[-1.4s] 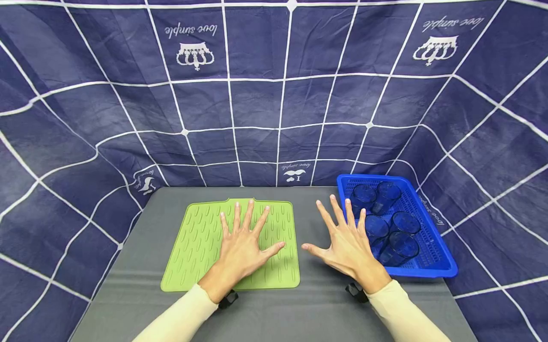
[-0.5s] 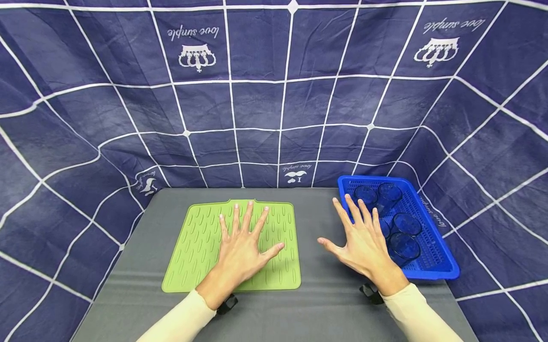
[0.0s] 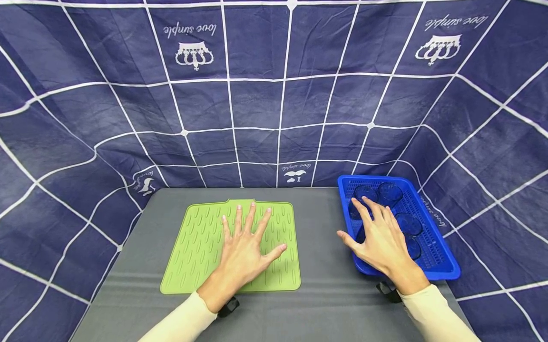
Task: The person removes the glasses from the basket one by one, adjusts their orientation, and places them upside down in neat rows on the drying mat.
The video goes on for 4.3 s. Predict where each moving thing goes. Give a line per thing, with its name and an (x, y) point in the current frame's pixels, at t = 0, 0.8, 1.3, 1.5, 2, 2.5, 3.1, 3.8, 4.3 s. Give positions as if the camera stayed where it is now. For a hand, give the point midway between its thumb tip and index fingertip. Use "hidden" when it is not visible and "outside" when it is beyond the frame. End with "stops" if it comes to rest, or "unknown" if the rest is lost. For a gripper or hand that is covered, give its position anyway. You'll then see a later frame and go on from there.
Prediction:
smoky blue drinking glass: (365, 237) (365, 237) (365, 237) (365, 237) (369, 233) (370, 230) (375, 219) (376, 216) (365, 217)
left hand: (275, 229) (279, 232) (281, 235) (281, 234) (279, 231) (280, 229) (285, 230) (292, 228) (299, 228)
right hand: (345, 218) (358, 220) (360, 224) (364, 225) (366, 226) (368, 222) (374, 213) (374, 209) (363, 210)

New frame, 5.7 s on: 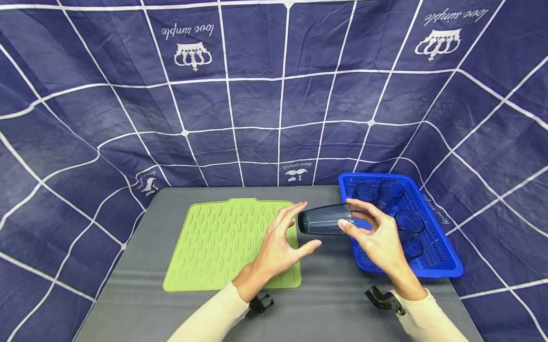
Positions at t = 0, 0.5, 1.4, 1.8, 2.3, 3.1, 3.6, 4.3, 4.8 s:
smoky blue drinking glass: (329, 220) (323, 220) (300, 224) (293, 222) (284, 220) (276, 217) (273, 215) (254, 215) (239, 214)
left hand: (312, 226) (310, 224) (287, 223) (279, 218) (270, 215) (260, 210) (259, 207) (241, 208) (225, 207)
right hand: (342, 214) (339, 214) (317, 218) (309, 216) (300, 216) (289, 215) (288, 217) (288, 219) (297, 217)

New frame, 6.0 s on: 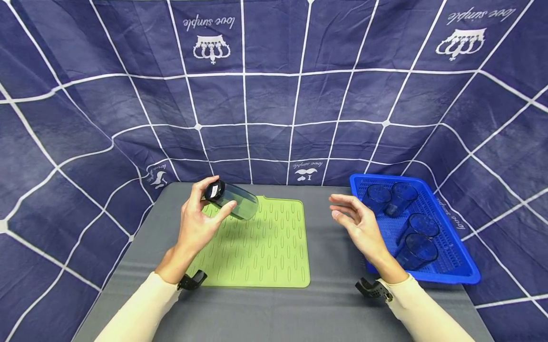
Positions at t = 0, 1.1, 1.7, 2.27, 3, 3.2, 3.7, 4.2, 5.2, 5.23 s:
smoky blue drinking glass: (232, 199) (218, 196) (214, 196) (210, 197) (207, 199) (206, 199) (210, 203) stops
left hand: (219, 191) (208, 186) (204, 187) (201, 186) (198, 189) (198, 188) (202, 190) (206, 191) stops
right hand: (331, 206) (346, 206) (357, 208) (369, 208) (380, 209) (383, 208) (386, 205) (384, 202) (376, 197) (375, 197)

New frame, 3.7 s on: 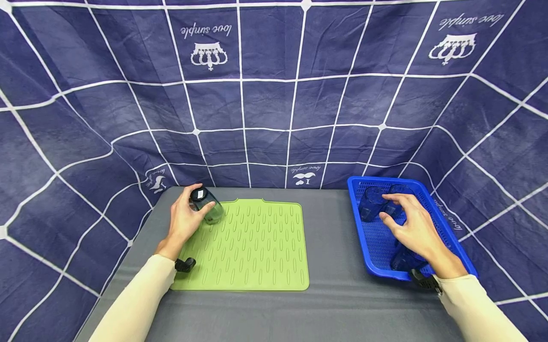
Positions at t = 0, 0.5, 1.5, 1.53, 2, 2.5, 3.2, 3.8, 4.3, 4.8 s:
left hand: (200, 194) (204, 195) (207, 197) (207, 197) (206, 200) (206, 202) stops
right hand: (383, 207) (381, 204) (372, 199) (372, 199) stops

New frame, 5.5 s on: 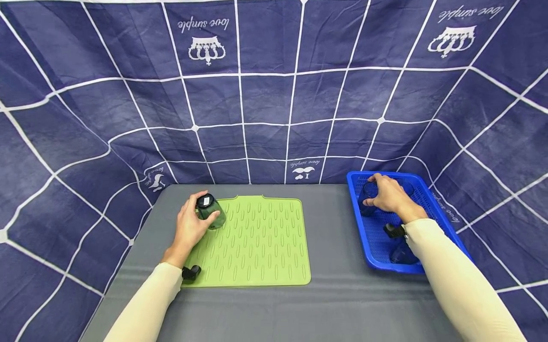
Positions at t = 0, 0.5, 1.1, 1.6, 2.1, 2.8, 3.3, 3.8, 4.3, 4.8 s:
smoky blue drinking glass: (370, 199) (370, 199) (370, 191) (372, 189) (369, 190) (354, 198) (343, 204) (335, 206) (326, 207) (315, 208)
left hand: (206, 204) (205, 204) (205, 204) (204, 204) (205, 204) (203, 205) (201, 206) (207, 203) (225, 207) (241, 210)
right hand: (367, 192) (366, 194) (368, 187) (370, 186) (368, 187) (353, 195) (343, 201) (335, 206) (326, 207) (317, 207)

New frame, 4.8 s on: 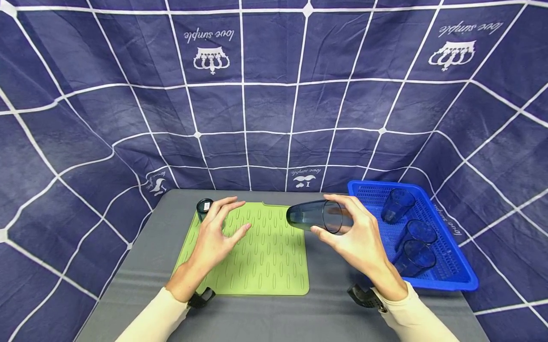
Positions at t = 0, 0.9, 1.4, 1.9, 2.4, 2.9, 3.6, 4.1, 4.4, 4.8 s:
smoky blue drinking glass: (315, 217) (296, 220) (289, 220) (287, 222) stops
left hand: (242, 216) (266, 219) (273, 220) (275, 223) stops
right hand: (317, 215) (305, 218) (302, 219) stops

